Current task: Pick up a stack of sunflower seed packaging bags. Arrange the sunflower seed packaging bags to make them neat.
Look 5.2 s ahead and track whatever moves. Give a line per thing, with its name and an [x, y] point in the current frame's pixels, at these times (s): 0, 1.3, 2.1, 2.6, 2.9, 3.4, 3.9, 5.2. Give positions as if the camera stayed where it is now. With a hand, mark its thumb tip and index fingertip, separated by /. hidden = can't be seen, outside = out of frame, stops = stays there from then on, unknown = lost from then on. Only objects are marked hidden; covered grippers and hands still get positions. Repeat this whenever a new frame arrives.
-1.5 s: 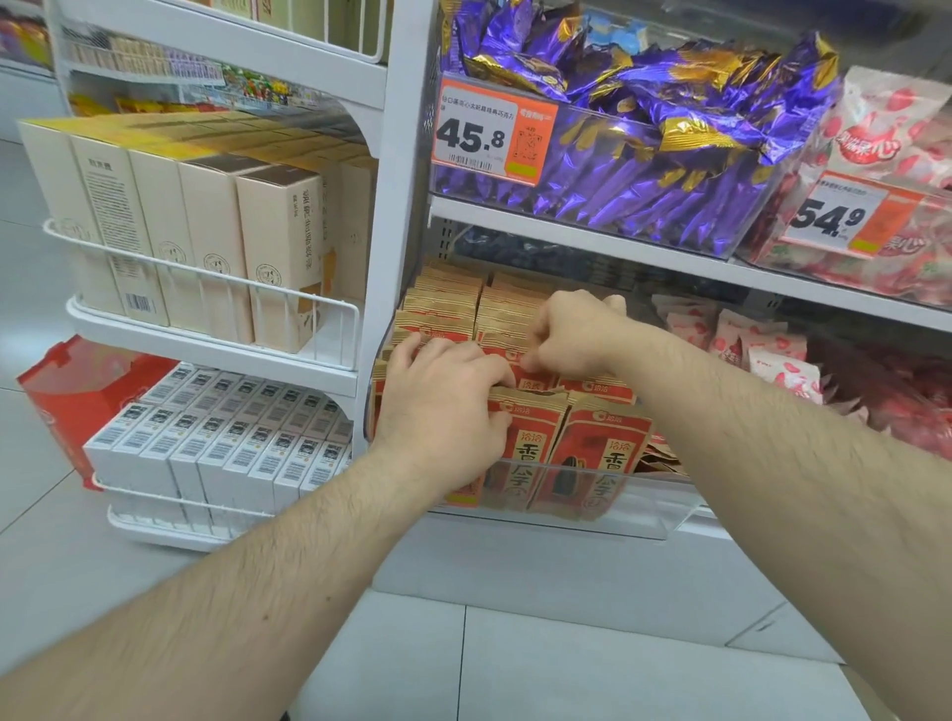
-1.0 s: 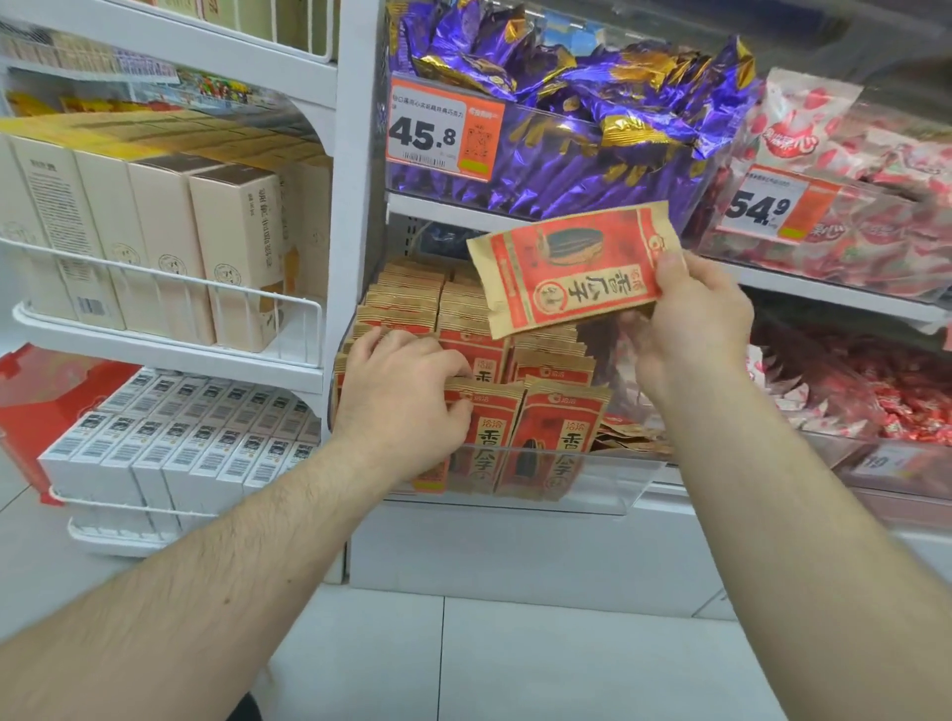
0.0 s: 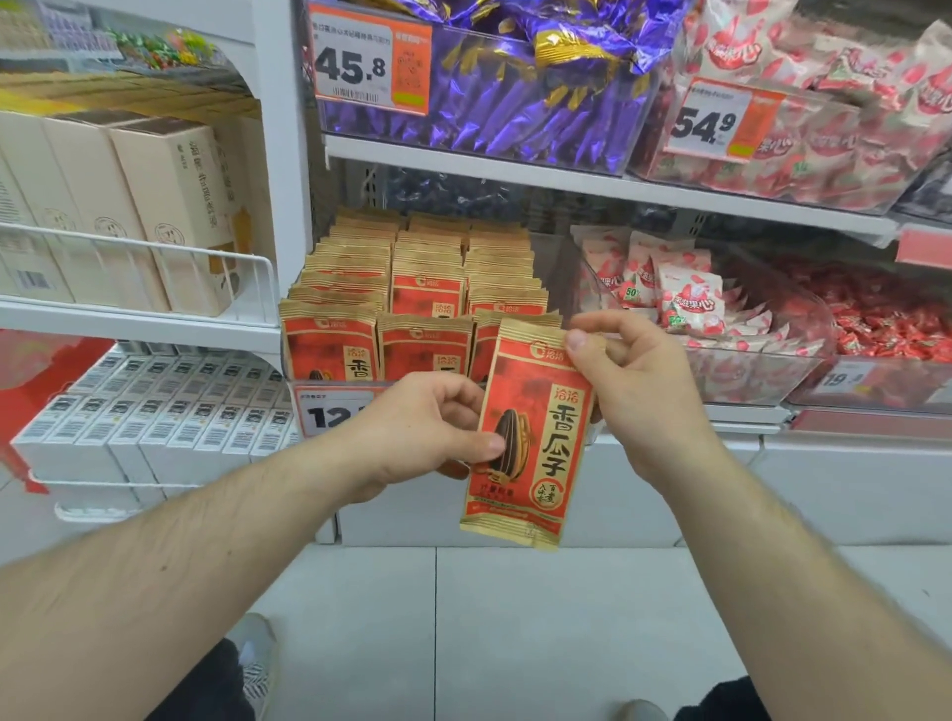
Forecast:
red and gold sunflower seed bag: [528, 434] [504, 382] [505, 392] [501, 439] [502, 473] [514, 476] [507, 465] [483, 423]
left hand: [499, 448]/[493, 423] [476, 403]/[469, 386] [475, 397]/[462, 369] [524, 402]/[492, 385] [533, 440]/[508, 423] [522, 429]/[503, 425] [513, 419]/[497, 417] [490, 372]/[500, 364]
right hand: [570, 333]/[569, 330] [548, 368]/[526, 404] [505, 482]/[481, 374] [480, 491]/[484, 386] [527, 391]/[513, 407] [534, 400]/[514, 410] [522, 442]/[502, 392] [497, 501]/[493, 358]

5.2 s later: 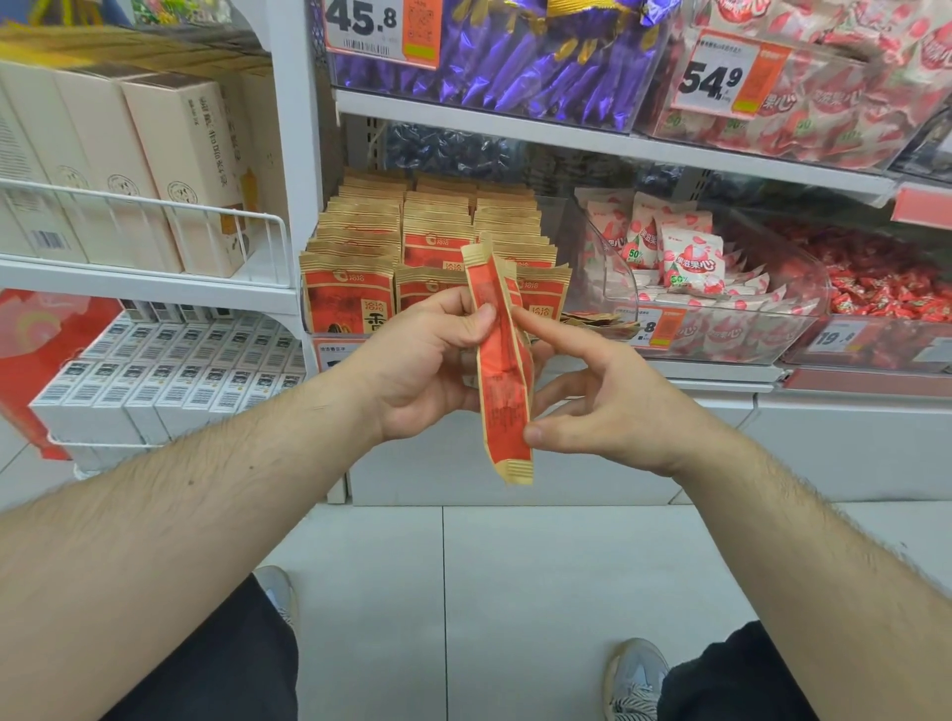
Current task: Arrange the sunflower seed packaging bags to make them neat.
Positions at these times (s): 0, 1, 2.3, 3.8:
red and gold sunflower seed bag: [501, 364] [514, 344] [546, 383] [519, 314]
left hand: [509, 315]/[517, 309] [489, 310]/[478, 320] [518, 425]/[540, 383] [500, 342]/[518, 327]
right hand: [515, 435]/[510, 304] [500, 418]/[524, 288] [605, 303]/[582, 330] [552, 363]/[544, 332]

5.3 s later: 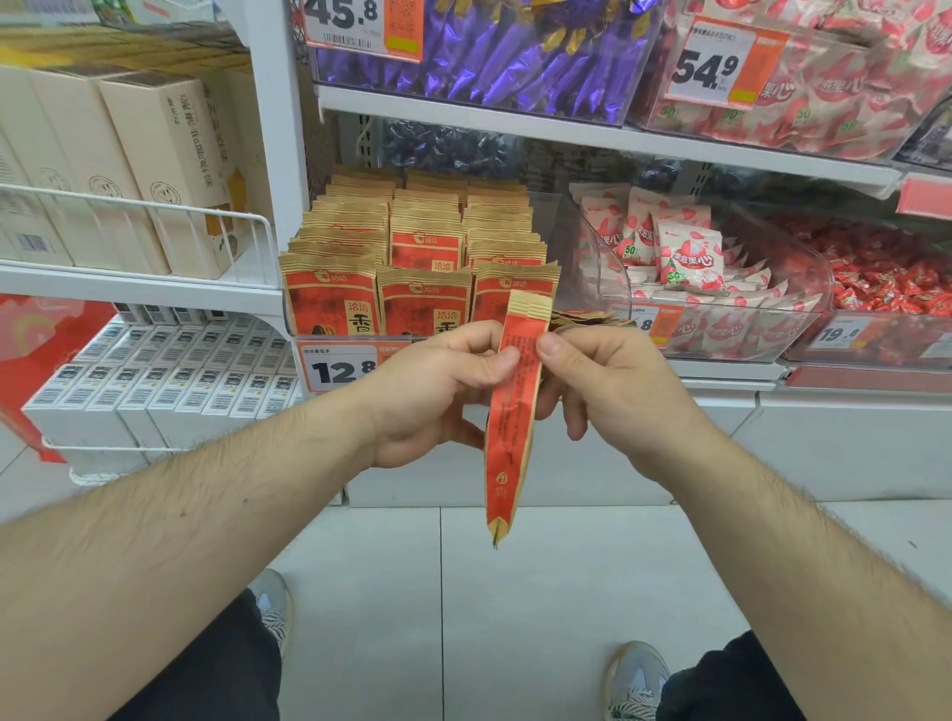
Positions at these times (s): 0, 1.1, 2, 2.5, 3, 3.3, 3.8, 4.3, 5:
red and gold sunflower seed bag: [513, 415] [488, 365] [510, 330] [511, 350] [546, 342] [544, 339] [540, 339] [546, 310] [434, 213]
left hand: [535, 360]/[535, 363] [493, 309]/[503, 308] [466, 277]/[475, 303] [469, 327]/[452, 331] [501, 348]/[490, 359] [489, 343]/[490, 349] [483, 339]/[480, 339] [441, 254]/[436, 254] [418, 298]/[426, 287]
right hand: [536, 332]/[520, 379] [511, 470]/[496, 336] [489, 442]/[536, 286] [527, 366]/[534, 342] [540, 337]/[546, 325] [547, 336]/[550, 315] [578, 322]/[553, 304] [612, 297]/[591, 304] [465, 182]/[455, 197]

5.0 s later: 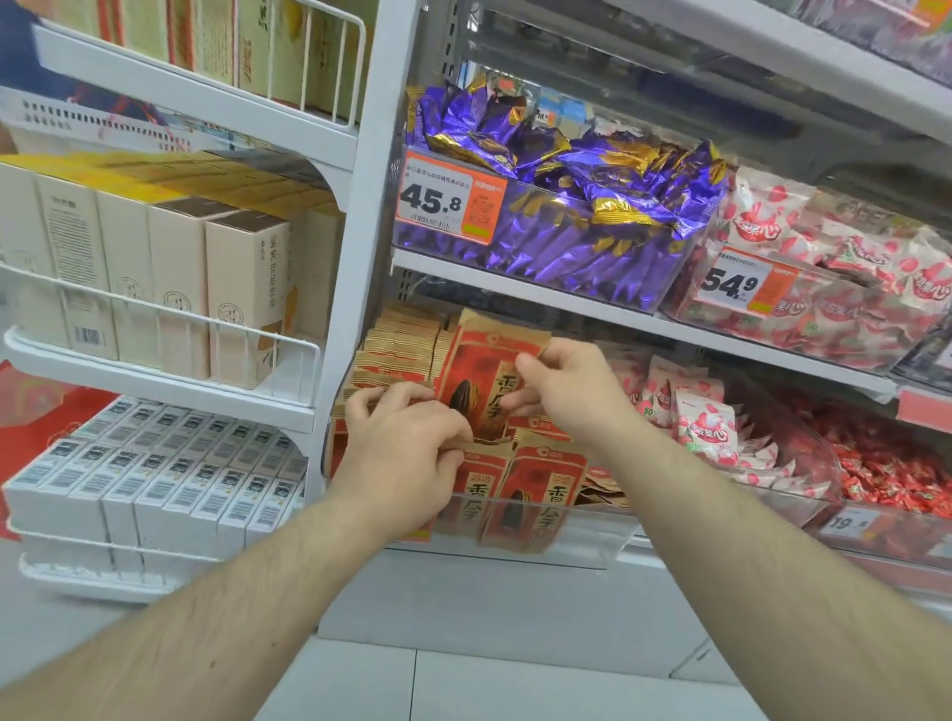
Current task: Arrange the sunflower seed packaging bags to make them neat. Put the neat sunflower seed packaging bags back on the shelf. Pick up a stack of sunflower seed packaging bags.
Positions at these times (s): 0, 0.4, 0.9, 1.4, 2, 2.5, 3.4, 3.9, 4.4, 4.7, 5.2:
red and gold sunflower seed bag: [485, 378] [471, 402] hidden hidden hidden hidden hidden hidden hidden hidden hidden
red and gold sunflower seed bag: hidden hidden hidden [491, 367] [581, 512] [580, 569] [557, 507] [557, 503] [560, 539] [563, 580] [562, 591]
left hand: [457, 456]/[469, 449] [463, 449]/[470, 443] [457, 451]/[466, 445] [461, 456]/[468, 453] [500, 452]/[513, 435] [555, 579]/[564, 551] [527, 518]/[539, 496] [524, 506]/[542, 494] [583, 528]/[541, 515] [593, 577]/[555, 549] [578, 557]/[561, 568]
right hand: [518, 354]/[507, 368] [473, 377]/[484, 389] [464, 377]/[478, 368] [533, 333]/[524, 324] [643, 425]/[629, 411] [636, 479]/[625, 465] [600, 527]/[575, 504] [575, 611]/[579, 517] [536, 637]/[537, 499] [593, 541]/[574, 550] [590, 517]/[569, 552]

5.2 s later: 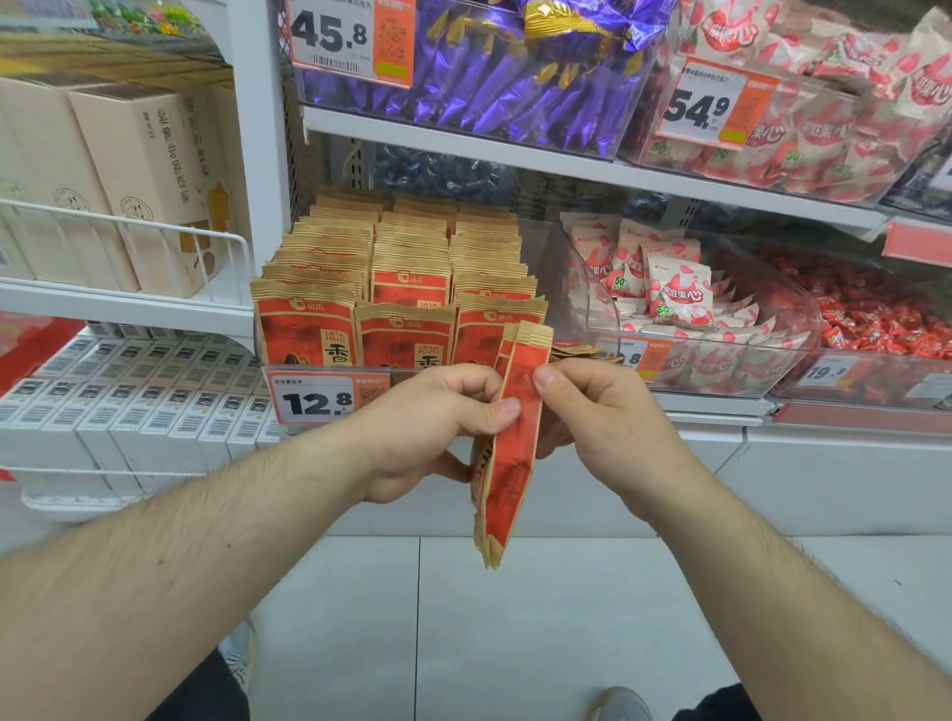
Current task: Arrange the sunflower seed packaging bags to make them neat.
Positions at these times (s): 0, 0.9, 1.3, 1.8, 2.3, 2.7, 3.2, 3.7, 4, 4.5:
red and gold sunflower seed bag: [509, 442] [499, 415] [488, 396] [492, 381] [502, 354] [520, 393] [528, 425] [518, 393] [515, 383] [495, 357]
left hand: [522, 407]/[504, 418] [512, 385]/[509, 392] [499, 365]/[506, 359] [490, 348]/[497, 348] [485, 330]/[471, 341] [488, 379]/[469, 377] [498, 403]/[479, 407] [484, 366]/[465, 377] [477, 355]/[460, 369] [454, 332]/[445, 348]
right hand: [536, 369]/[516, 405] [506, 470]/[502, 382] [501, 488]/[493, 361] [504, 468]/[507, 341] [472, 448]/[523, 314] [565, 332]/[569, 324] [587, 334]/[568, 359] [566, 350]/[548, 362] [560, 356]/[541, 367] [540, 383]/[529, 372]

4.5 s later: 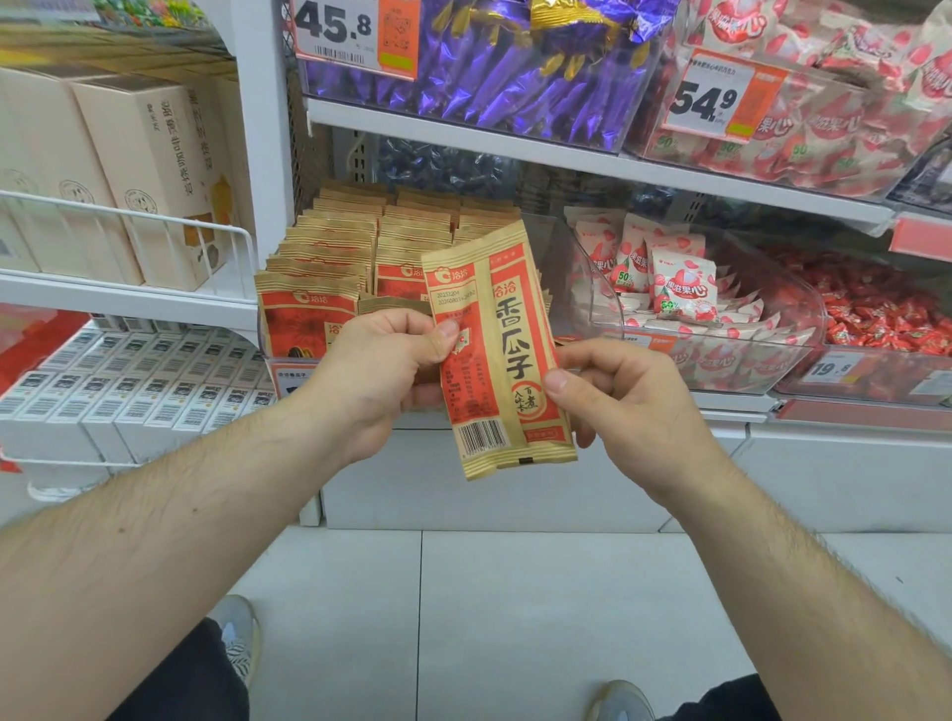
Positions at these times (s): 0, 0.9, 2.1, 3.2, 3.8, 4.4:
red and gold sunflower seed bag: [498, 351] [501, 379] [496, 419] [486, 377] [494, 358] [544, 356]
left hand: [457, 325]/[449, 342] [515, 342]/[487, 345] [510, 359]/[480, 370] [471, 320]/[441, 335] [452, 342]/[433, 343] [483, 350]/[492, 357]
right hand: [544, 376]/[533, 366] [488, 472]/[478, 375] [510, 409]/[481, 401] [491, 490]/[495, 324] [489, 448]/[518, 306] [546, 360]/[562, 326]

